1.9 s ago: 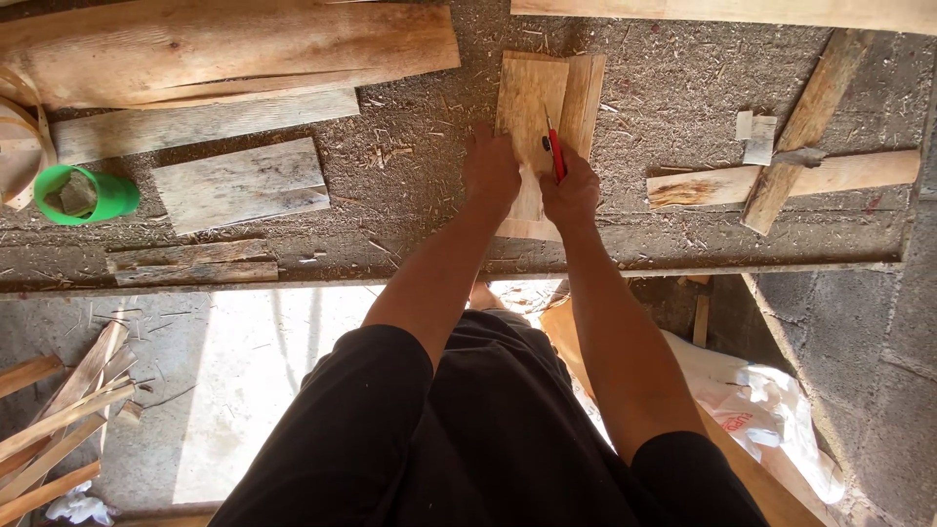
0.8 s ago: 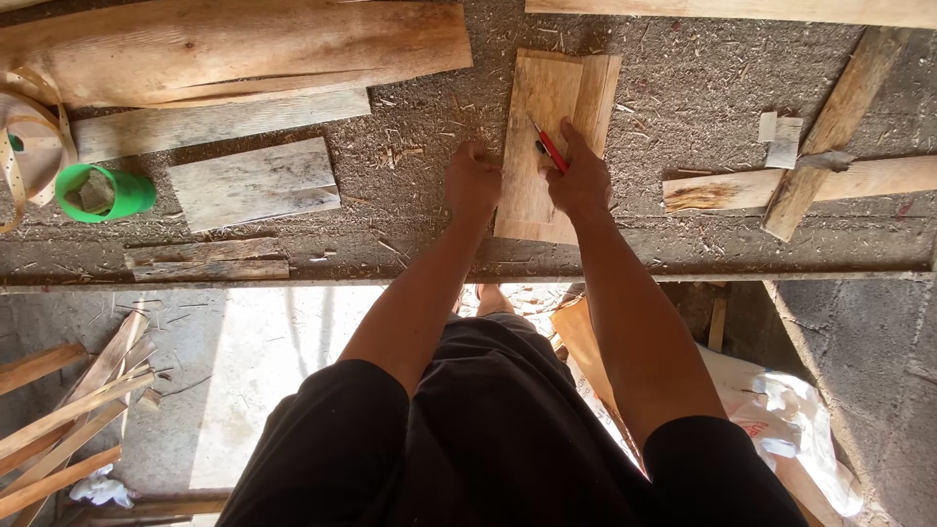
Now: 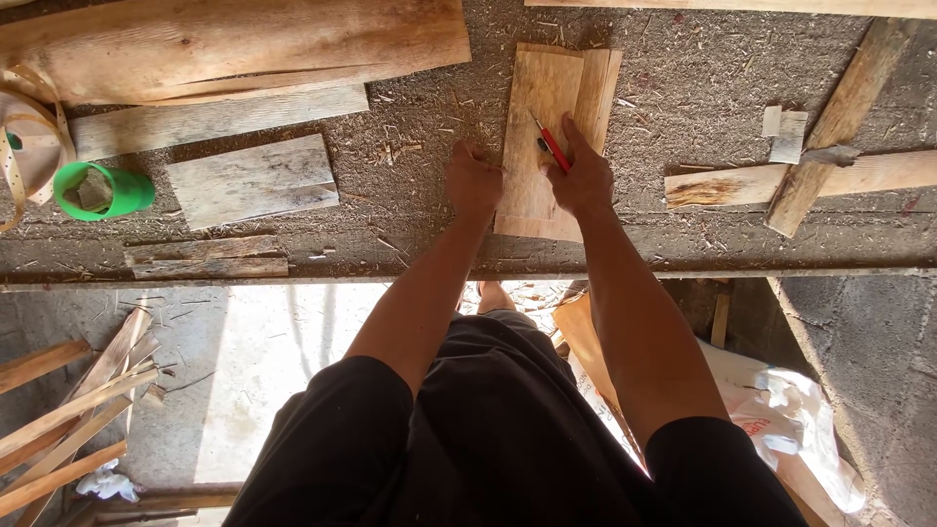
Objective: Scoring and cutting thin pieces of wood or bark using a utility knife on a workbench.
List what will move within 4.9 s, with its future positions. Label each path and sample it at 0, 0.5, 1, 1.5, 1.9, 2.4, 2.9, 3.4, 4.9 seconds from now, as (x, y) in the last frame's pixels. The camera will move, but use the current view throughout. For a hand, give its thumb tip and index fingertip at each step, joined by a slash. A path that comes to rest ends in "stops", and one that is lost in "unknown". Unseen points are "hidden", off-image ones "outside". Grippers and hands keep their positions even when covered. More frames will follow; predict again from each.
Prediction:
red utility knife: (552, 146) (551, 148) (552, 144) (604, 129) (588, 108) (595, 91) (597, 95) (585, 100) (577, 121)
left hand: (505, 172)/(482, 160) (495, 167)/(490, 161) (528, 183)/(532, 164) (537, 163)/(546, 138) (533, 159)/(558, 111) (528, 183)/(568, 102) (538, 168)/(574, 110) (531, 181)/(574, 106) (529, 185)/(565, 106)
right hand: (541, 171)/(570, 115) (540, 169)/(570, 115) (542, 170)/(567, 114) (590, 143)/(598, 120) (585, 131)/(601, 88) (584, 121)/(609, 74) (592, 113)/(612, 75) (576, 127)/(596, 92) (575, 151)/(587, 117)

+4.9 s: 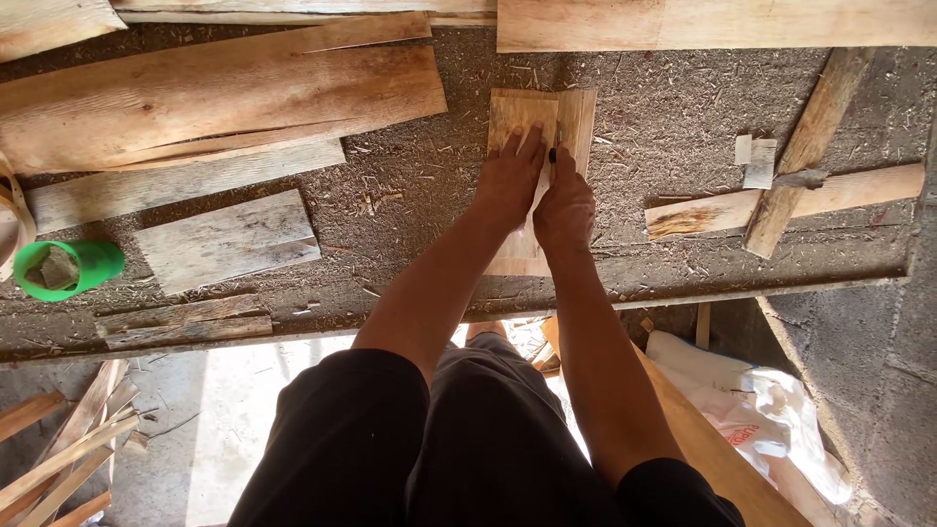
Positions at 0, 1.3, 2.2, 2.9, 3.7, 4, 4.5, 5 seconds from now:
red utility knife: (555, 154) (548, 167) (548, 203) (541, 236) (544, 260) (542, 270) (541, 298) (591, 214)
right hand: (556, 184)/(565, 150) (547, 198)/(556, 164) (550, 228)/(555, 193) (545, 260)/(550, 224) (544, 286)/(550, 253) (542, 299)/(549, 265) (540, 322)/(544, 289) (589, 233)/(599, 200)

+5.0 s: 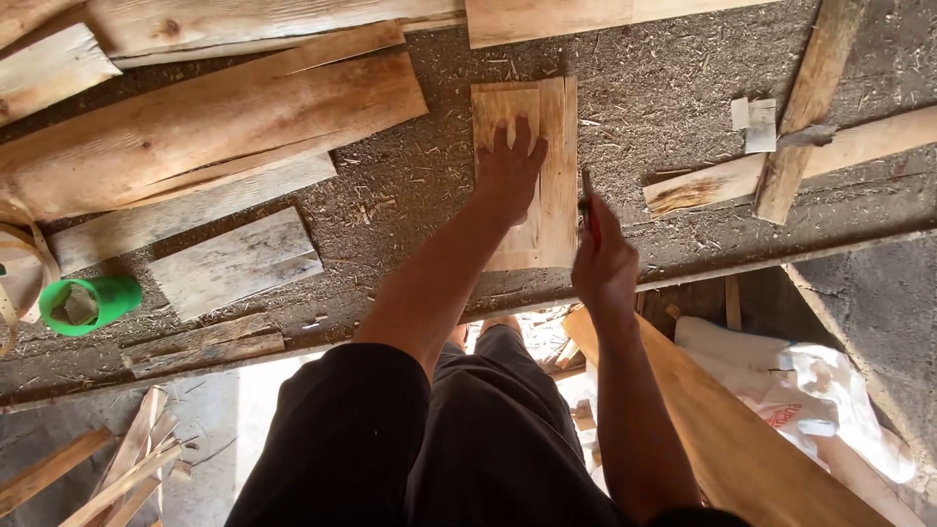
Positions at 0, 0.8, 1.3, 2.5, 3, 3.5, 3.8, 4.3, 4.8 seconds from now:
red utility knife: (589, 208) (543, 113) (543, 109) (546, 128) (546, 137) (544, 146) (545, 157) (547, 142) (549, 153)
left hand: (513, 208)/(542, 131) (513, 208)/(543, 131) (516, 195)/(540, 152) (509, 204)/(550, 142) (508, 204)/(547, 142) (514, 204)/(549, 159) (511, 200)/(552, 163) (508, 190)/(547, 176) (508, 212)/(525, 156)
right hand: (588, 227)/(595, 193) (548, 134)/(552, 100) (531, 157)/(551, 99) (545, 140)/(548, 110) (542, 149)/(547, 123) (544, 157)/(546, 130) (548, 170)/(548, 141) (559, 166)/(548, 133) (558, 173)/(551, 145)

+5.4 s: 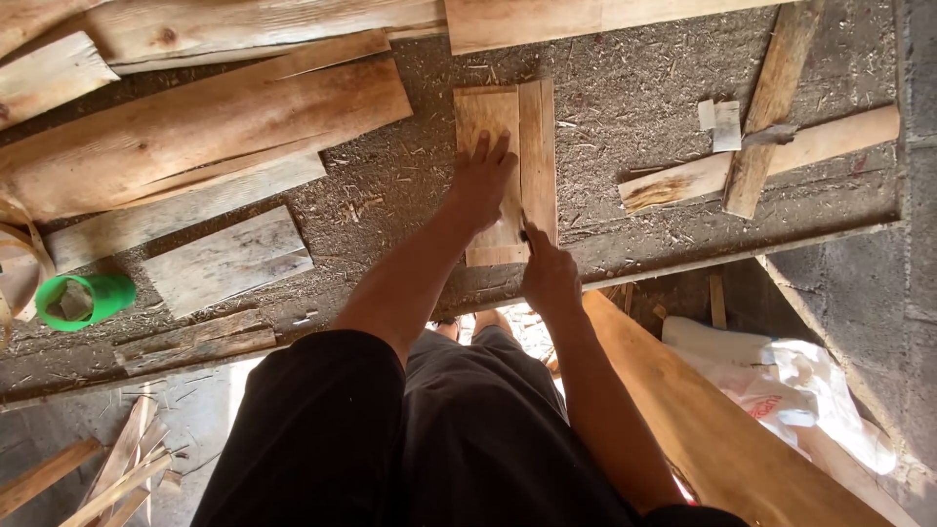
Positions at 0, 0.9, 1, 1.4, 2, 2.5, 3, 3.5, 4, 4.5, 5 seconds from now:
red utility knife: (526, 230) (579, 254) (574, 234) (594, 228) (576, 184) (528, 122) (524, 119) (523, 118) (524, 117) (525, 154) (541, 219)
narrow wood veneer strip: hidden (537, 177) (538, 177) (566, 179) (659, 180) stops
right hand: (534, 257)/(530, 227) (568, 267)/(581, 254) (560, 243)/(578, 234) (573, 241)/(592, 236) (582, 201)/(585, 165) (528, 147)/(532, 103) (524, 149)/(533, 108) (520, 142)/(531, 101) (527, 138)/(530, 101) (530, 176)/(530, 143) (546, 236)/(545, 207)

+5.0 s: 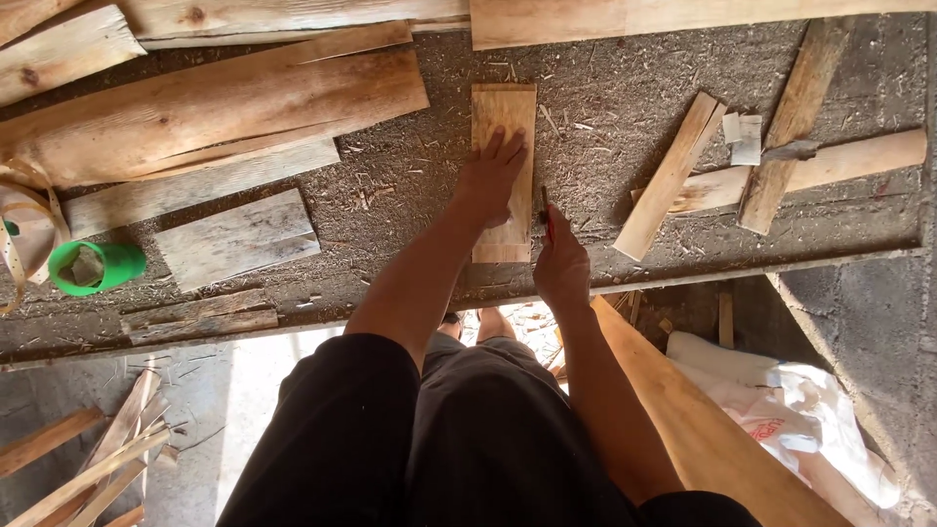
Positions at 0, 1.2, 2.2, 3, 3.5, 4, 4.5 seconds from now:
red utility knife: (546, 218) (562, 178) (580, 137) (760, 163) (760, 155) (606, 134) (604, 135)
pale rectangular wood piece: (502, 173) (513, 181) (477, 188) (667, 131) (652, 121) (504, 168) (511, 167)
tan wood veneer sheet: hidden hidden (487, 127) (493, 170) (499, 169) hidden hidden
left hand: (504, 220)/(525, 143) (500, 268)/(496, 273) (433, 239)/(419, 237) (417, 204)/(401, 171) (419, 194)/(414, 175) (421, 187)/(420, 181) (431, 182)/(426, 177)
right hand: (550, 235)/(551, 206) (558, 204)/(550, 186) (544, 173)/(557, 133) (732, 177)/(739, 170) (734, 166)/(741, 157) (583, 158)/(586, 148) (581, 171)/(582, 160)

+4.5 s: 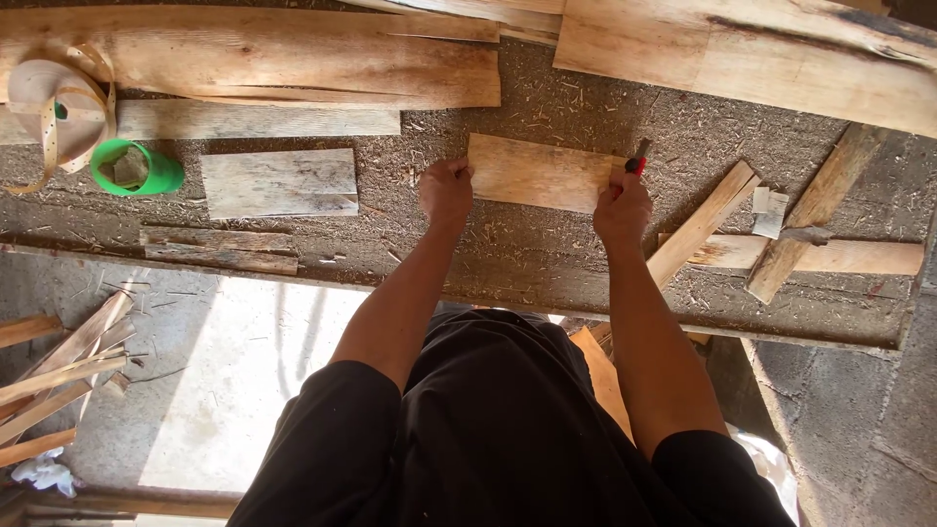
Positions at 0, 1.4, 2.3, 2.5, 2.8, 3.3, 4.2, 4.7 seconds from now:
left hand: (469, 168)/(464, 164) (471, 162)/(459, 148) (474, 167)/(460, 153) (476, 167)/(461, 151) (476, 167)/(460, 150) (476, 166)/(458, 153) (481, 165)/(464, 161) (474, 162)/(468, 145)
right hand: (609, 191)/(612, 181) (567, 219)/(611, 176) (565, 216)/(611, 177) (568, 217)/(615, 176) (570, 215)/(616, 177) stops

